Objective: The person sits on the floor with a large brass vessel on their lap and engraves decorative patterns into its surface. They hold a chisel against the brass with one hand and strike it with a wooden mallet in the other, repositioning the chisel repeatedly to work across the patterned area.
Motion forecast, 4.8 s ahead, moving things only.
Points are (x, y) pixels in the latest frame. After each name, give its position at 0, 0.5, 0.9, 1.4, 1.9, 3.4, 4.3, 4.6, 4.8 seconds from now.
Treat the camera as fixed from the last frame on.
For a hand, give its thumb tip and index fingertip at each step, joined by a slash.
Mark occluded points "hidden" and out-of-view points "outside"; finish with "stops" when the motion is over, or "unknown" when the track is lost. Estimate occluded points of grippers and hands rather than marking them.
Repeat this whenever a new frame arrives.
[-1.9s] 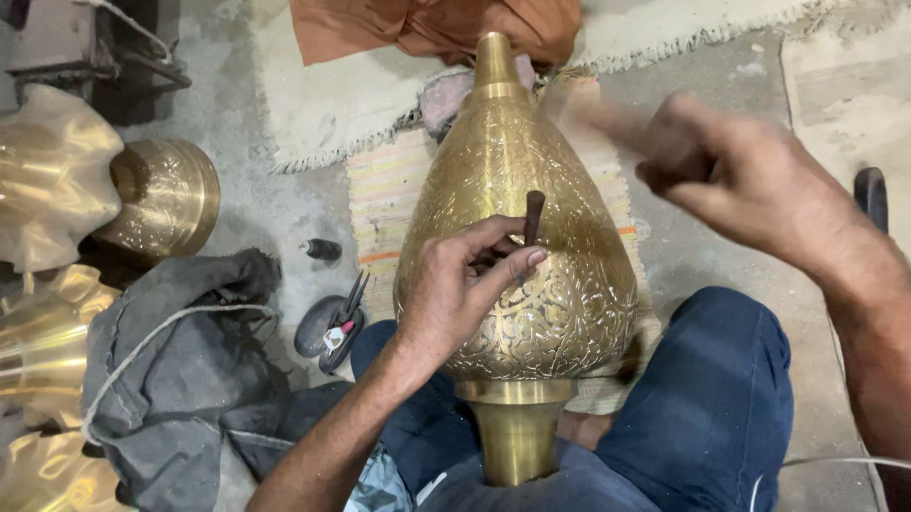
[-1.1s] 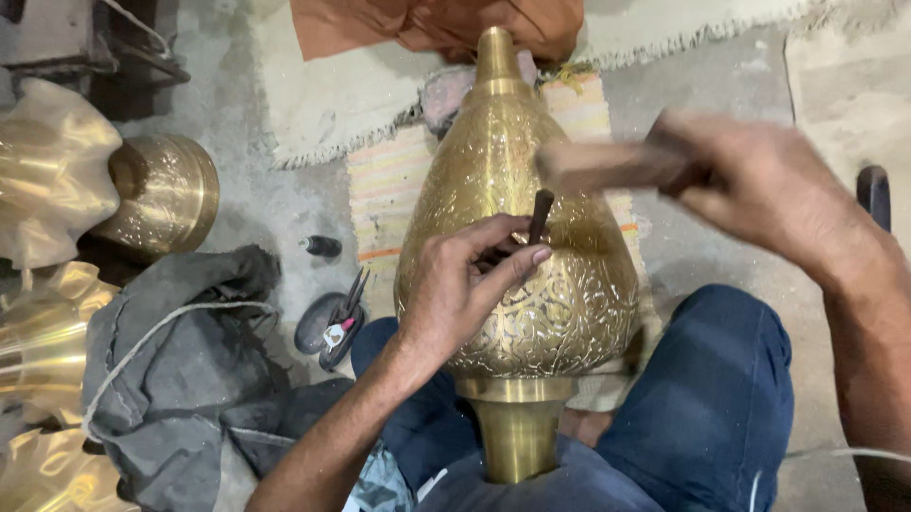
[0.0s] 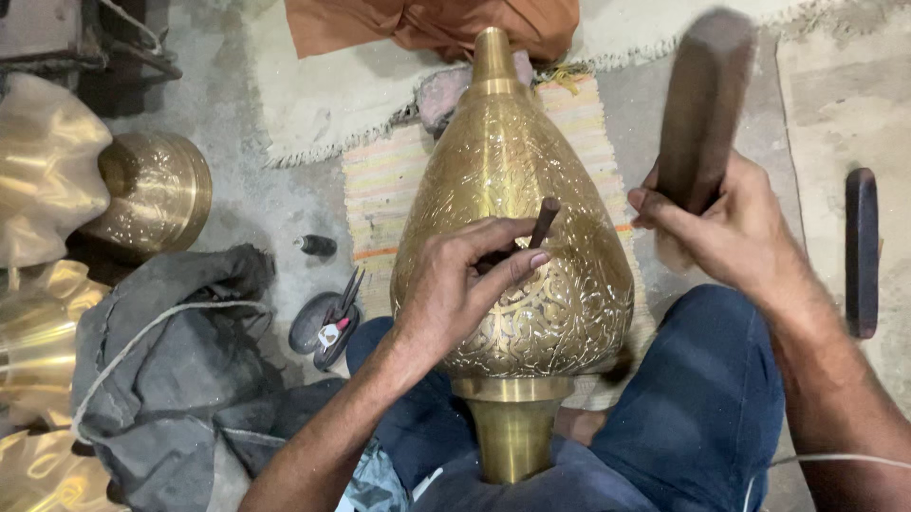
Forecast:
small metal chisel: (541, 230) (538, 235) (528, 238) (358, 229) (368, 239) (485, 202) stops
wooden mallet stick: (697, 142) (622, 200) (654, 168) (639, 249) (638, 240) (531, 37) (545, 93) (529, 34) (534, 64)
left hand: (537, 263)/(533, 232) (533, 266)/(534, 236) (525, 265)/(524, 235) (374, 236)/(376, 216) (380, 239)/(387, 226) (498, 211)/(481, 196) stops
right hand: (649, 205)/(654, 193) (668, 230)/(674, 203) (653, 210)/(669, 185) (610, 252)/(631, 209) (612, 256)/(614, 228) (562, 92)/(563, 53) (572, 115)/(552, 80) (558, 93)/(567, 57) (559, 114)/(552, 73)

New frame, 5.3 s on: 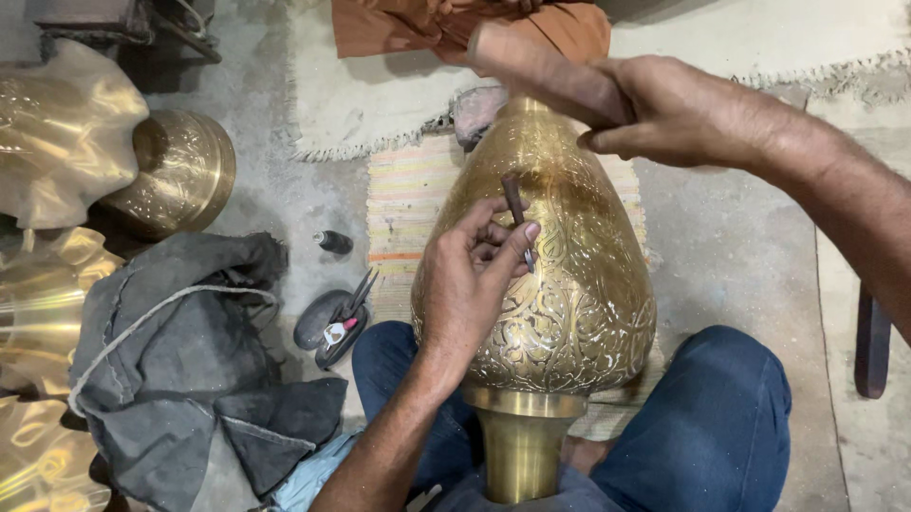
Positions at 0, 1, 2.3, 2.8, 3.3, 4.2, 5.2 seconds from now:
wooden mallet stick: (572, 85) (579, 62) (578, 138) (571, 139) (563, 125) (573, 150) (585, 141)
left hand: (530, 232)/(517, 210) (528, 234)/(515, 211) (529, 233)/(518, 217) (532, 236)/(518, 220) (533, 236)/(521, 225) (531, 240)/(518, 227) (528, 246)/(514, 229)
right hand: (593, 150)/(599, 116) (587, 136)/(589, 95) (623, 144)/(611, 122) (616, 147)/(585, 110) (598, 148)/(588, 115) (627, 160)/(590, 120) (651, 139)/(626, 108)

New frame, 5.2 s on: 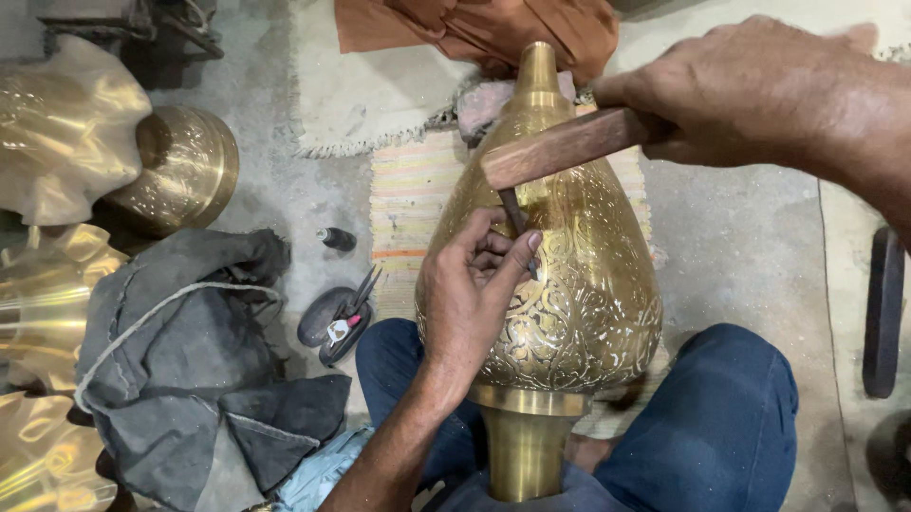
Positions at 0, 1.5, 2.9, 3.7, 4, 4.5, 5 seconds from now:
wooden mallet stick: (591, 137) (577, 58) (648, 96) (656, 101) (648, 112) (697, 94) (617, 159)
right hand: (657, 134)/(632, 103) (607, 100)/(595, 55) (607, 145)/(605, 91) (611, 137)/(615, 104) (622, 166)/(637, 157) (636, 105)/(651, 89) (661, 172)/(654, 145)

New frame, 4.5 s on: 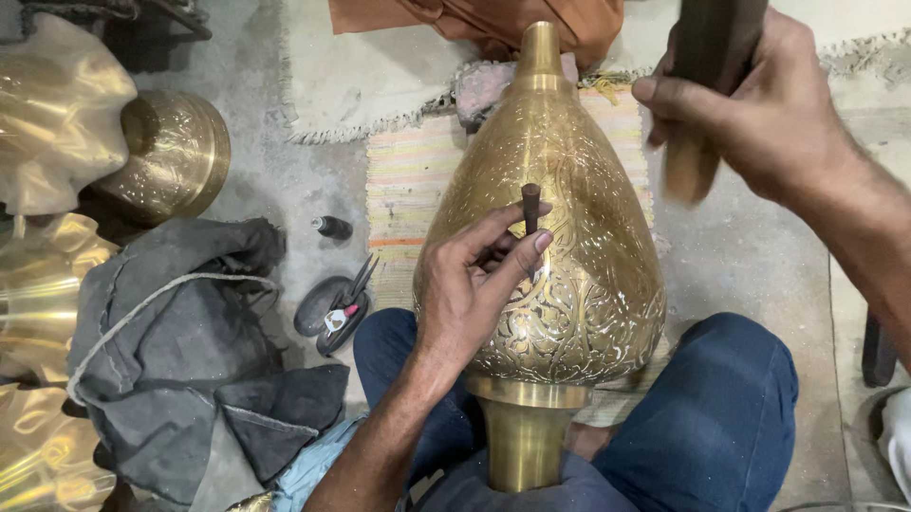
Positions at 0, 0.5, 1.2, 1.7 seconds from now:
small metal chisel: (532, 226) (534, 227) (533, 228) (492, 228)
wooden mallet stick: (709, 78) (621, 146) (649, 102) (652, 95)
left hand: (543, 244)/(534, 208) (547, 244)/(534, 208) (546, 247)/(537, 216) (509, 245)/(499, 209)
right hand: (644, 89)/(660, 72) (667, 160)/(660, 131) (671, 143)/(671, 92) (663, 158)/(678, 122)

